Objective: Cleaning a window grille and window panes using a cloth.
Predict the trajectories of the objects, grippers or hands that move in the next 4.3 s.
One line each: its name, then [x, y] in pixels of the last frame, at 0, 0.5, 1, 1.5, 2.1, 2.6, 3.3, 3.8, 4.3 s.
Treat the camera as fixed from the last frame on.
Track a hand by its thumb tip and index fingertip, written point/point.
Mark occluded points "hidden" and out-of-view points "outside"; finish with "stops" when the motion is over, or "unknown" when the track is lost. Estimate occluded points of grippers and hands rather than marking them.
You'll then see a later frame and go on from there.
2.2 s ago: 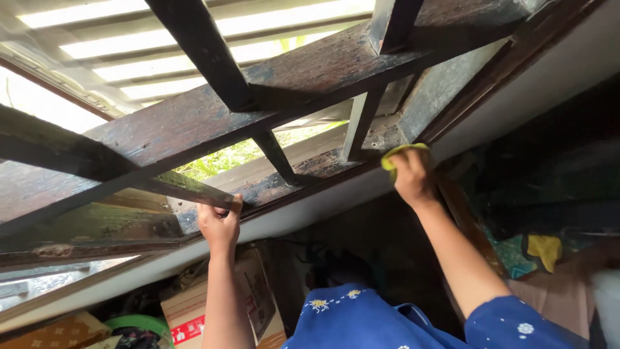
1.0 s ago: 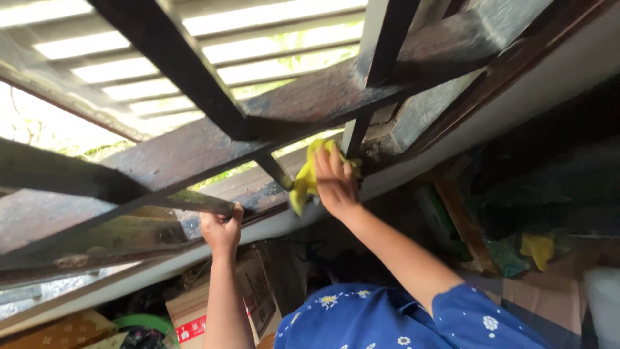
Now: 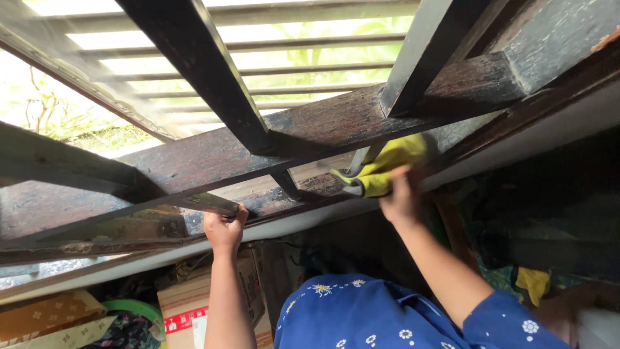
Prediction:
yellow and grey cleaning cloth: [386, 165] [357, 161] [352, 175] [416, 166] [397, 153] [452, 148] [367, 171] [378, 159] [386, 184]
left hand: [242, 205]/[231, 205] [240, 207]/[229, 206] [251, 202]/[221, 206] [287, 169]/[279, 168] [287, 169]/[279, 164] [284, 166]/[278, 166] [284, 164]/[279, 166] [282, 168]/[278, 171] [281, 168]/[277, 168]
right hand: [392, 172]/[398, 158] [358, 133]/[385, 117] [342, 172]/[357, 157] [419, 170]/[451, 144] [397, 178]/[392, 169] [432, 154]/[433, 149] [371, 157]/[365, 143] [380, 169]/[373, 155] [392, 201]/[391, 181]

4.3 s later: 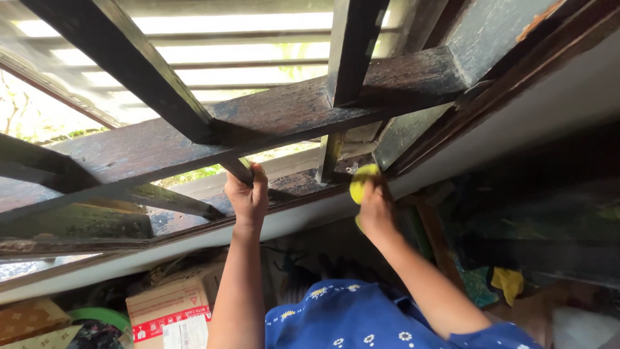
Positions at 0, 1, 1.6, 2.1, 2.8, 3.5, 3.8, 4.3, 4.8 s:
yellow and grey cleaning cloth: [363, 182] [347, 182] [356, 152] outside outside outside outside hidden outside
hinged louvered window panel: [242, 63] [242, 63] [242, 63] [242, 63] outside [269, 1] outside [283, 5] outside
left hand: [257, 165]/[253, 166] [239, 166]/[242, 159] [184, 159]/[162, 150] outside outside outside outside outside outside
right hand: [369, 199]/[368, 179] [361, 190]/[346, 175] [373, 159]/[396, 144] unknown

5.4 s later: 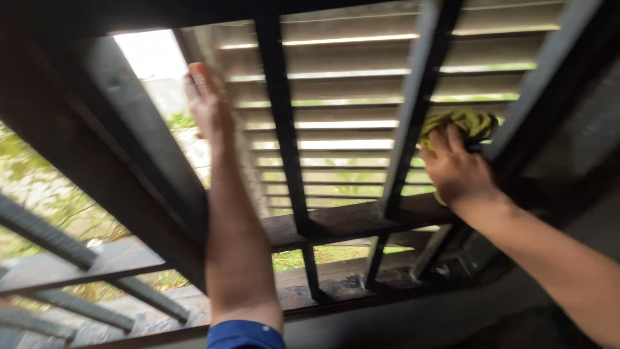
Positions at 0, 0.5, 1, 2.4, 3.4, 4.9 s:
yellow and grey cleaning cloth: [457, 128] [508, 195] [481, 105] [427, 123] [271, 160] [416, 199]
hinged louvered window panel: [354, 121] [334, 116] [335, 113] [344, 121] [361, 112] [340, 125]
left hand: [198, 70]/[186, 70] [181, 70]/[166, 69] [179, 72]/[167, 68] [205, 59]/[176, 64] [208, 64]/[180, 66] [206, 65]/[171, 62]
right hand: [438, 161]/[426, 151] [519, 199]/[529, 179] [487, 114]/[487, 98] [402, 144]/[411, 127] [282, 165]/[258, 173] [412, 208]/[410, 191]

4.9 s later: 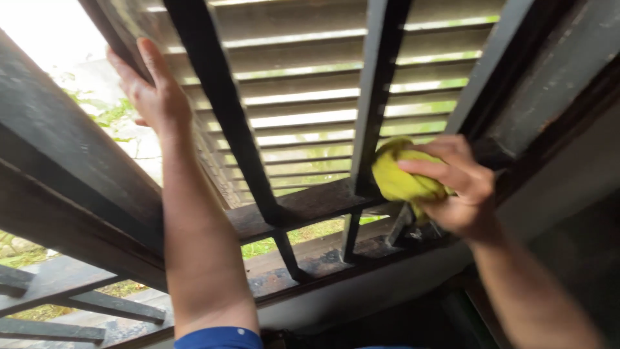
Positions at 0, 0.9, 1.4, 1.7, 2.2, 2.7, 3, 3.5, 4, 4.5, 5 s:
yellow and grey cleaning cloth: [407, 174] [405, 261] [367, 215] [395, 151] [300, 185] [338, 210] [362, 226] [373, 270] [371, 258] [375, 230] [363, 236]
hinged louvered window panel: [315, 102] [322, 129] [322, 129] [322, 129] [324, 116] [331, 118] [326, 119] [326, 119] [326, 119] [321, 112] [313, 126]
left hand: [145, 46]/[104, 48] [422, 293]/[408, 266] [375, 211]/[365, 206] [395, 170]/[393, 157] [386, 186]/[378, 173] [383, 206]/[372, 197] [367, 216]/[357, 206] [378, 292]/[370, 271] [299, 221]/[301, 217] [287, 181]/[305, 179] [305, 210]/[316, 210]
right hand: [404, 184]/[399, 166] [409, 255]/[390, 249] [428, 205]/[428, 192] [423, 191]/[422, 175] [433, 188]/[433, 179] [420, 182]/[415, 165] [418, 198]/[422, 205] [379, 296]/[376, 258] [374, 261]/[374, 239] [376, 239]/[380, 209] [366, 246]/[369, 214]

